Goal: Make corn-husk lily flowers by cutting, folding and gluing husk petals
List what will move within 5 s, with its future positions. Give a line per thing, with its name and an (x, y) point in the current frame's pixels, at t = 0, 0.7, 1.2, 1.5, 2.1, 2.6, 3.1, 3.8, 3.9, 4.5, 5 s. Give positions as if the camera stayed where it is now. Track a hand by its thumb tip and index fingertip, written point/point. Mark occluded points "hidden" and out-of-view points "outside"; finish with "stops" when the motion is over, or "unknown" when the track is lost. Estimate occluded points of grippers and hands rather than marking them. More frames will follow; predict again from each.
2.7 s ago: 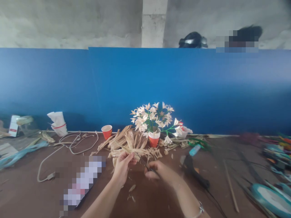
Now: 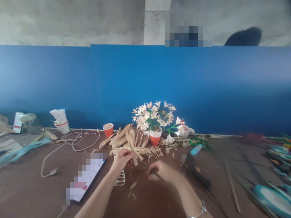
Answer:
left hand: (136, 153)/(133, 157) (135, 151)/(133, 155) (135, 151)/(133, 155) (135, 152)/(133, 155) (135, 151)/(131, 155) (134, 151)/(131, 154) (134, 151)/(130, 154) (133, 150)/(130, 154) (131, 149)/(128, 152) (132, 148)/(131, 151) (135, 151)/(134, 155)
right hand: (150, 179)/(148, 179) (150, 179)/(147, 179) (150, 179)/(147, 179) (151, 179)/(148, 178) (151, 177)/(149, 177) (149, 176)/(147, 176) (147, 176)/(146, 175) (144, 177)/(145, 176) (147, 175)/(147, 174) (151, 176)/(149, 175) (150, 177)/(149, 177)

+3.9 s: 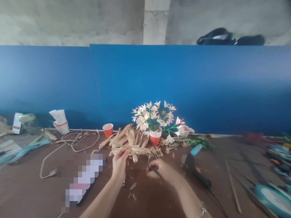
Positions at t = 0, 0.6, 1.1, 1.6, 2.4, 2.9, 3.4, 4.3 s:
corn husk strip: (129, 149) (130, 149) (133, 150) (134, 151) (134, 151) (132, 152) (135, 157) (137, 159)
left hand: (131, 149)/(128, 152) (132, 149)/(131, 151) (135, 151)/(134, 155) (135, 152)/(134, 156) (135, 152)/(133, 155) (133, 150)/(129, 154) (137, 155)/(135, 157) (139, 156)/(135, 159)
right hand: (147, 175)/(147, 175) (151, 176)/(149, 176) (150, 177)/(149, 177) (150, 178)/(149, 179) (149, 178)/(149, 179) (146, 176)/(147, 176) (142, 176)/(143, 174) (141, 174)/(143, 172)

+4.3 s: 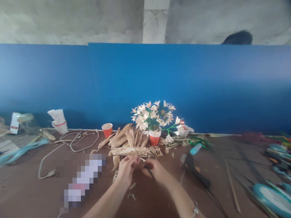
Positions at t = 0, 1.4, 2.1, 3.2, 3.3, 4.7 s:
black scissors: (147, 167) (152, 157) (150, 160) (151, 171) (151, 171) (151, 157)
corn husk strip: (136, 159) (140, 158) (132, 151) (132, 151) (132, 151) (143, 159)
left hand: (139, 156)/(134, 159) (139, 156)/(135, 157) (133, 151)/(129, 152) (134, 152)/(132, 153) (134, 152)/(132, 154) (145, 162)/(141, 164)
right hand: (140, 174)/(143, 172) (144, 159)/(147, 153) (146, 168)/(145, 166) (147, 178)/(145, 178) (147, 178)/(145, 179) (143, 162)/(146, 155)

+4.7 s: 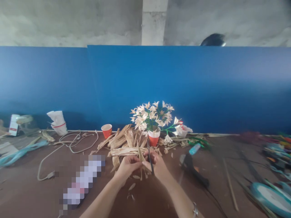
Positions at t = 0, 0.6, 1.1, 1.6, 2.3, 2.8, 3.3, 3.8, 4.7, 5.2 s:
black scissors: (150, 157) (152, 157) (151, 157) (148, 164) (143, 168) (144, 169) (150, 158) (148, 160) (149, 159) (145, 165)
corn husk strip: (142, 159) (142, 162) (139, 163) (128, 149) (131, 153) (133, 155) (140, 157) (140, 157) (139, 157) (131, 151)
left hand: (145, 162)/(140, 164) (144, 163)/(143, 164) (145, 164)/(144, 167) (126, 146)/(125, 149) unknown
right hand: (143, 162)/(145, 156) (144, 162)/(146, 156) (143, 163)/(144, 156) (141, 167)/(142, 162) (135, 170)/(136, 169) (135, 169)/(138, 172) (142, 160)/(143, 155) (146, 165)/(143, 154) (143, 162)/(144, 155) (138, 168)/(139, 168)

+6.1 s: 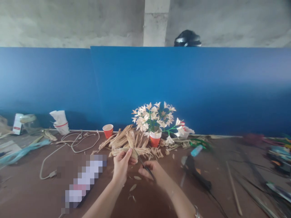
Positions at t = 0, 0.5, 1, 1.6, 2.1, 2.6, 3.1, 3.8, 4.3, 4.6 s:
black scissors: (144, 167) (148, 169) (149, 170) (150, 172) (148, 172) stops
right hand: (138, 171)/(142, 174) (141, 173)/(144, 177) (144, 177)/(146, 181) (145, 180)/(147, 180) (144, 182)/(145, 181) (144, 182)/(144, 180) (144, 179)/(146, 180) (143, 178)/(144, 178) stops

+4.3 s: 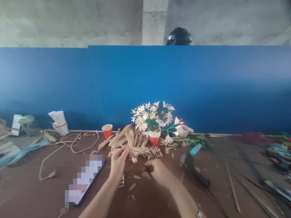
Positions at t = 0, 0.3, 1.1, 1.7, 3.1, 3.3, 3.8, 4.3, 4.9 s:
black scissors: (147, 169) (147, 169) (146, 168) (150, 170) (151, 172) (152, 172) (152, 160) (148, 161) (147, 162)
corn husk strip: (130, 151) (131, 152) (131, 153) (131, 153) (134, 160) (134, 160) (135, 157) (139, 157) (142, 154)
left hand: (130, 148)/(131, 152) (131, 149)/(132, 152) (132, 149)/(131, 153) (132, 149)/(131, 154) (135, 152)/(134, 160) (136, 153)/(134, 161) (135, 152)/(134, 158) (144, 160)/(142, 164) (143, 156)/(139, 165)
right hand: (142, 176)/(143, 176) (141, 177)/(142, 176) (141, 176)/(144, 176) (146, 178)/(147, 177) (148, 179)/(148, 180) (148, 179)/(149, 179) (147, 167)/(147, 164) (144, 163)/(142, 156) (145, 162)/(143, 155)

